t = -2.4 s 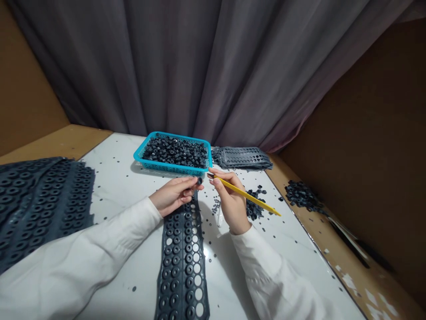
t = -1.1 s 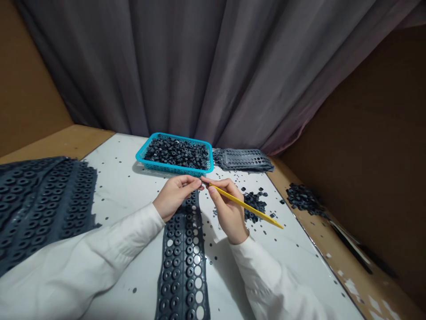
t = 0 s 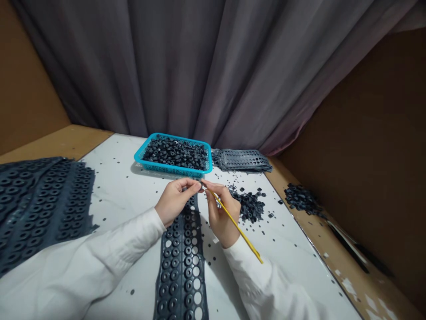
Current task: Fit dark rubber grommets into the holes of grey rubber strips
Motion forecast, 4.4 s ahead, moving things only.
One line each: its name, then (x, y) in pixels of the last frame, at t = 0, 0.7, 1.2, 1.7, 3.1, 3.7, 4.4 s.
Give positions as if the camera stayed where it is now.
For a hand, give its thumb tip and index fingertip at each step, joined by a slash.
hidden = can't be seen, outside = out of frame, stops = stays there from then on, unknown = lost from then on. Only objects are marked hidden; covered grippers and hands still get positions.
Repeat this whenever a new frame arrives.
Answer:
yellow-handled craft knife: (233, 221) (245, 200) (242, 205) (239, 214) (250, 201) (254, 198) (250, 203)
left hand: (203, 184)/(202, 188) (201, 181)/(201, 186) (202, 183)/(200, 185) (202, 184)/(202, 187) (205, 187)/(205, 192) (199, 177)/(202, 189) (198, 176)/(201, 197)
right hand: (208, 194)/(203, 188) (214, 184)/(214, 186) (209, 188)/(209, 187) (208, 191)/(207, 189) (218, 180)/(215, 178) (218, 188)/(219, 189) (209, 195)/(209, 195)

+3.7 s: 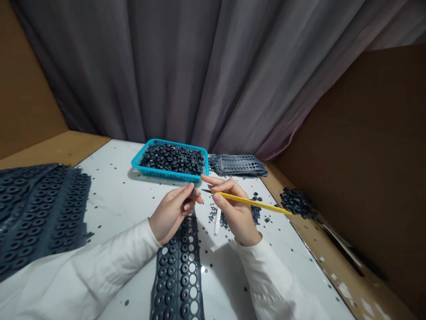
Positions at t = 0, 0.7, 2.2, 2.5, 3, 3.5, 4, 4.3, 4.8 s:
yellow-handled craft knife: (248, 202) (245, 207) (220, 198) (207, 226) (202, 244) (200, 245) (201, 249) (203, 250) (207, 264)
small dark rubber grommet: (194, 188) (191, 194) (184, 217) (166, 239) (160, 245) (160, 249) stops
left hand: (196, 183)/(199, 195) (195, 181)/(198, 202) (181, 224)/(186, 216) (162, 244)/(164, 243) (159, 250)/(154, 240) (160, 254)/(153, 251) (160, 254)/(153, 253) (161, 256)/(158, 246) (162, 251)/(158, 243)
right hand: (214, 193)/(215, 194) (206, 200)/(206, 199) (191, 210)/(194, 211) (172, 233)/(176, 233) (171, 244)/(173, 238) (171, 246)/(172, 247) (171, 246)/(172, 246) (173, 245)/(174, 245) (172, 250)/(169, 250)

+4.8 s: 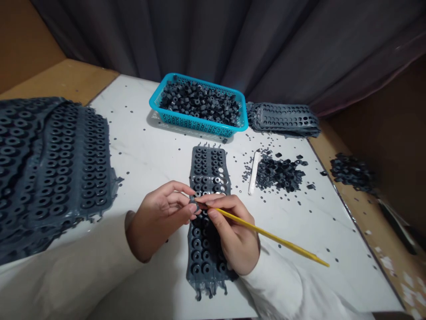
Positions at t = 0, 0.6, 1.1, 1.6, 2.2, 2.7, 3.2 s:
yellow-handled craft knife: (264, 233) (262, 254) (252, 209) (253, 211) (262, 234) (266, 253) (255, 224)
small dark rubber grommet: (194, 203) (199, 211) (196, 207) (197, 207) (195, 207) (199, 210) (197, 207)
left hand: (199, 207)/(192, 197) (196, 212)/(183, 208) (195, 208)/(182, 208) (194, 209)/(180, 210) stops
right hand: (212, 208)/(210, 209) (210, 208)/(204, 208) (215, 204)/(211, 202) (211, 208)/(211, 209) (212, 213)/(216, 215) (212, 216)/(213, 216) (214, 211)/(217, 213)

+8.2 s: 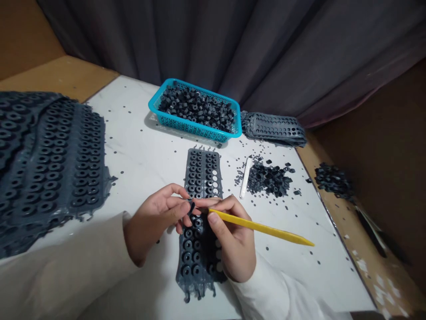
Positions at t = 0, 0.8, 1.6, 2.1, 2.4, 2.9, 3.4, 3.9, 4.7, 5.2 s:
yellow-handled craft knife: (257, 227) (263, 247) (267, 267) (269, 258) (264, 240) (261, 248) (245, 269) (267, 249) (260, 245) (262, 268)
small dark rubber grommet: (191, 206) (193, 208) (188, 211) (195, 217) stops
left hand: (194, 203)/(185, 201) (195, 209)/(184, 203) (189, 213)/(193, 207) (193, 216)/(196, 227) (191, 214)/(191, 227) (193, 213)/(191, 226) (191, 214)/(193, 227) (193, 216)/(196, 227) (191, 213)/(189, 227) (192, 216)/(193, 228)
right hand: (211, 211)/(215, 215) (210, 217)/(211, 221) (205, 220)/(206, 224) (209, 216)/(208, 219) (212, 217)/(213, 220) (210, 219)/(211, 224) (206, 221)/(202, 224) (213, 210)/(214, 211) (210, 220)/(212, 225) (207, 222)/(208, 226)

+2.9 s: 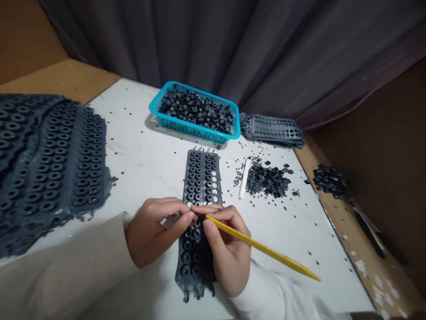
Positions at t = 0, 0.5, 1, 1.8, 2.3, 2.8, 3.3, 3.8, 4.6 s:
yellow-handled craft knife: (259, 246) (243, 267) (265, 248) (257, 243) (259, 266) (250, 267) (252, 265) (257, 249) (255, 267)
right hand: (209, 218)/(210, 223) (205, 220)/(201, 223) (213, 209)/(213, 211) (209, 220)/(211, 224) (207, 221)/(207, 225) (202, 224)/(201, 224) (208, 217)/(204, 218) (209, 219)/(208, 222) (202, 224)/(200, 226)

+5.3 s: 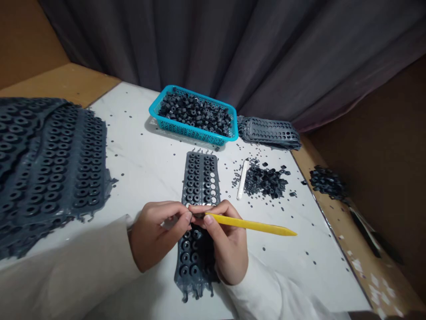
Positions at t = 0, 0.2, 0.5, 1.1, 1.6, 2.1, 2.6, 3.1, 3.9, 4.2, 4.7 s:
yellow-handled craft knife: (246, 224) (251, 230) (258, 246) (255, 238) (248, 226) (245, 232) (251, 244) (250, 238) (253, 231) (250, 219) (244, 217)
small dark rubber grommet: (190, 217) (191, 217) (192, 218) (196, 227) (182, 211) (183, 214) (183, 217) (184, 212) (189, 211) stops
left hand: (189, 213)/(190, 230) (189, 213)/(188, 231) (188, 215)/(187, 231) (189, 217)/(192, 231) (188, 197)/(180, 229) (185, 200)/(174, 232) (189, 199)/(176, 234) (190, 194)/(182, 222) (190, 204)/(192, 206) (192, 213)/(186, 206) (188, 212)/(181, 208)
right hand: (208, 214)/(210, 220) (206, 214)/(209, 220) (204, 219)/(206, 222) (207, 211)/(208, 212) (208, 218)/(211, 220) (202, 223)/(204, 223) (201, 223)/(203, 225) (201, 223)/(202, 224) (203, 218)/(204, 221) (208, 211)/(212, 215) (208, 212)/(210, 216)

